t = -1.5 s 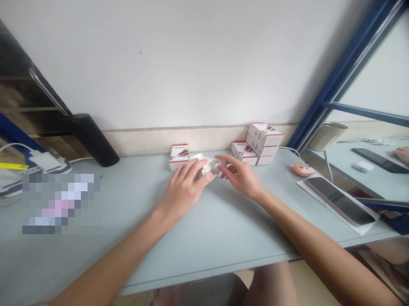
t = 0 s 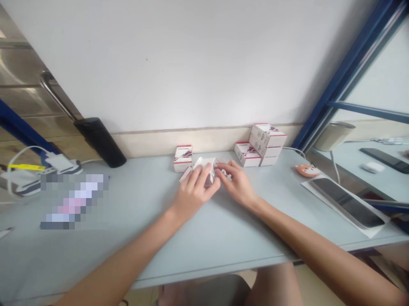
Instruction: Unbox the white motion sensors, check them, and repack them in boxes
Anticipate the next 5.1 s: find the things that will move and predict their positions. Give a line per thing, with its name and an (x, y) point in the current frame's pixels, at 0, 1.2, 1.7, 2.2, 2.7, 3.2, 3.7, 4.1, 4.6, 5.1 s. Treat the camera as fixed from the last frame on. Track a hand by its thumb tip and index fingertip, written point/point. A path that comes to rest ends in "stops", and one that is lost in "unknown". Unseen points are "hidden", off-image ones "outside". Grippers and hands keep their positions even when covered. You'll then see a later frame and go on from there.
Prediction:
white and red detector box: (201, 172) (205, 169) (202, 151) (215, 153) (218, 157) stops
white motion sensor: hidden (240, 163) (261, 162) (246, 172) (230, 183) (221, 175) (207, 181) (210, 183) (209, 182) (212, 190)
clear plastic bag: hidden (242, 161) (261, 161) (246, 170) (230, 180) (222, 170) hidden hidden hidden hidden
left hand: (206, 180)/(215, 179) (208, 183)/(221, 177) (224, 152)/(243, 143) (240, 162)/(246, 154) (228, 187)/(229, 183) (209, 170)/(227, 179) (216, 181)/(219, 181) (216, 179)/(219, 182) (204, 174)/(216, 179) (205, 180)/(222, 178)
right hand: (217, 172)/(213, 168) (261, 147)/(257, 151) (268, 142)/(260, 151) unknown

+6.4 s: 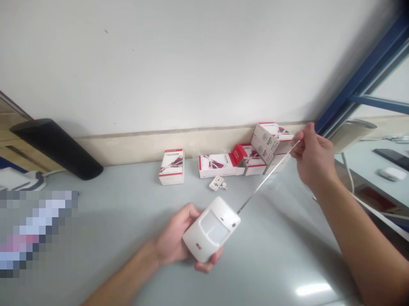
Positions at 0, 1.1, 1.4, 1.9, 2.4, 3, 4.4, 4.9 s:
white motion sensor: (212, 229) (215, 226) (214, 228) (208, 222) (202, 212) (197, 209) (191, 196) (189, 197)
left hand: (204, 215)/(220, 244) (207, 211)/(228, 222) (205, 212)/(225, 226) (198, 209)/(220, 217) (194, 202)/(212, 208) (190, 201)/(207, 208) (186, 194)/(200, 193) (183, 193)/(198, 192)
right hand: (308, 122)/(296, 142) (318, 126)/(313, 132) (303, 130)/(305, 139) (290, 138)/(299, 141) (248, 159)/(246, 153) (231, 178)/(224, 167) (239, 144)/(236, 145) (247, 166)/(245, 165)

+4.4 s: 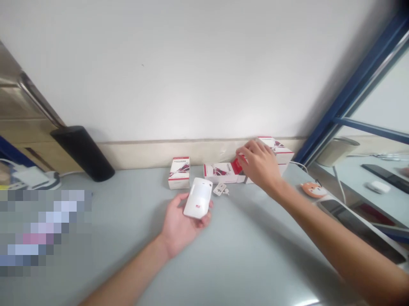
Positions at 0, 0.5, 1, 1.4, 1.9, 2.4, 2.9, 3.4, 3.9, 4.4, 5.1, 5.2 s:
white motion sensor: (199, 198) (197, 198) (191, 194) (186, 192) (192, 197) (192, 196) (198, 202) (200, 201) (204, 204) (208, 207) (205, 199) (204, 199)
clear plastic bag: hidden (226, 169) (223, 174) (223, 171) (224, 172) (223, 174) (225, 173) (227, 172) (218, 176) (214, 173) (214, 170) (216, 170)
left hand: (194, 196)/(206, 196) (192, 195)/(204, 195) (184, 192)/(196, 190) (181, 191)/(191, 190) (187, 192)/(198, 195) (187, 192)/(198, 195) (192, 195)/(207, 201) (193, 195)/(209, 201) (197, 197)/(210, 195) (201, 198)/(207, 200) (200, 191)/(208, 196) (200, 192)/(206, 195)
right hand: (241, 154)/(239, 155) (249, 173)/(246, 172) (246, 175)/(243, 174) (246, 175)/(244, 175) (247, 175)/(245, 175) (248, 175)/(245, 177) (250, 174)/(246, 174) (250, 175)/(245, 177) (245, 182)/(239, 174) (230, 208)/(218, 196) (227, 213)/(213, 198) (227, 214)/(213, 204)

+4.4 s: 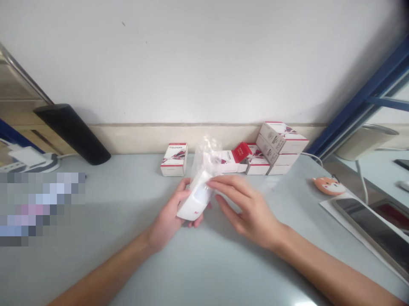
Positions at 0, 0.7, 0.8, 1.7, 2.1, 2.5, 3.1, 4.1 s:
white motion sensor: (196, 198) (193, 189) (193, 189) (213, 193) (213, 196) (213, 195) (206, 193) (202, 179)
clear plastic bag: (206, 161) (206, 157) (209, 157) (220, 177) (218, 184) (215, 190) (205, 189) (206, 178)
left hand: (190, 188)/(198, 190) (187, 180)/(199, 186) (187, 181)/(197, 185) (207, 203)/(207, 181) (209, 215)/(215, 198) (213, 211)/(212, 192) (210, 203)/(204, 189) (202, 192)/(184, 161)
right hand: (222, 201)/(206, 186) (218, 206)/(202, 189) (218, 208)/(201, 196) (221, 200)/(223, 191) (218, 212)/(215, 202) (219, 227)/(212, 200) (216, 218)/(216, 206) (225, 182)/(226, 178)

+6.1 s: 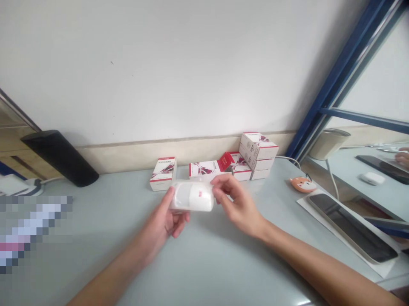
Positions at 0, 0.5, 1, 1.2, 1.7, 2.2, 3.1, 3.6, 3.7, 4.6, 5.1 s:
white and red detector box: (206, 170) (206, 170) (216, 167) (202, 162) (198, 232) (195, 226) (192, 226) (188, 224) (188, 220) (188, 199) (189, 197)
white motion sensor: (193, 196) (200, 192) (251, 148) (258, 145) (217, 171) (205, 177) (205, 177) (203, 177) (201, 178) (185, 188) (183, 186)
clear plastic bag: (194, 194) (201, 188) (253, 144) (260, 141) (217, 166) (205, 173) (205, 174) (204, 174) (202, 176) (185, 186) (183, 185)
left hand: (175, 189)/(191, 201) (195, 160)/(203, 182) (220, 172)/(215, 153) (208, 157)/(205, 147) (191, 210)/(206, 197) (186, 201)/(205, 211) (185, 198)/(207, 209) (182, 195)/(208, 206) (182, 195)/(208, 206) (176, 197)/(184, 184) (185, 202)/(174, 184)
right hand: (216, 190)/(213, 188) (200, 229)/(192, 193) (238, 165)/(253, 143) (248, 158)/(265, 137) (218, 200)/(218, 169) (218, 193)/(218, 161) (219, 187)/(220, 183) (223, 176)/(215, 169) (222, 177)/(210, 183) (214, 199)/(204, 186) (212, 198)/(206, 186)

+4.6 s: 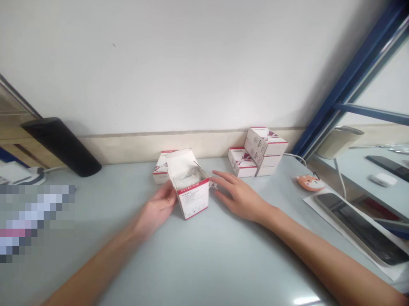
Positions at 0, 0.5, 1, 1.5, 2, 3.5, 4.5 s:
white and red detector box: (191, 192) (190, 192) (191, 190) (199, 197) (192, 191) (204, 208) (194, 196)
white motion sensor: (189, 181) (188, 179) (189, 180) (200, 198) (191, 191) hidden hidden
clear plastic bag: (189, 179) (188, 178) (189, 179) (200, 196) (191, 190) hidden hidden
small white mounting bracket: (213, 184) (213, 185) (211, 185) (207, 186) (201, 187) (196, 210) (187, 201)
left hand: (179, 190)/(187, 178) (189, 196)/(178, 176) (186, 198)/(172, 189) (198, 218)/(188, 212) (188, 209)/(177, 200) (200, 222)/(201, 223) (190, 215)/(185, 203)
right hand: (218, 193)/(207, 180) (215, 193)/(209, 180) (227, 176)/(223, 172) (217, 192)/(214, 195) (225, 177)/(220, 168) (225, 213)/(207, 220) (211, 215)/(193, 199)

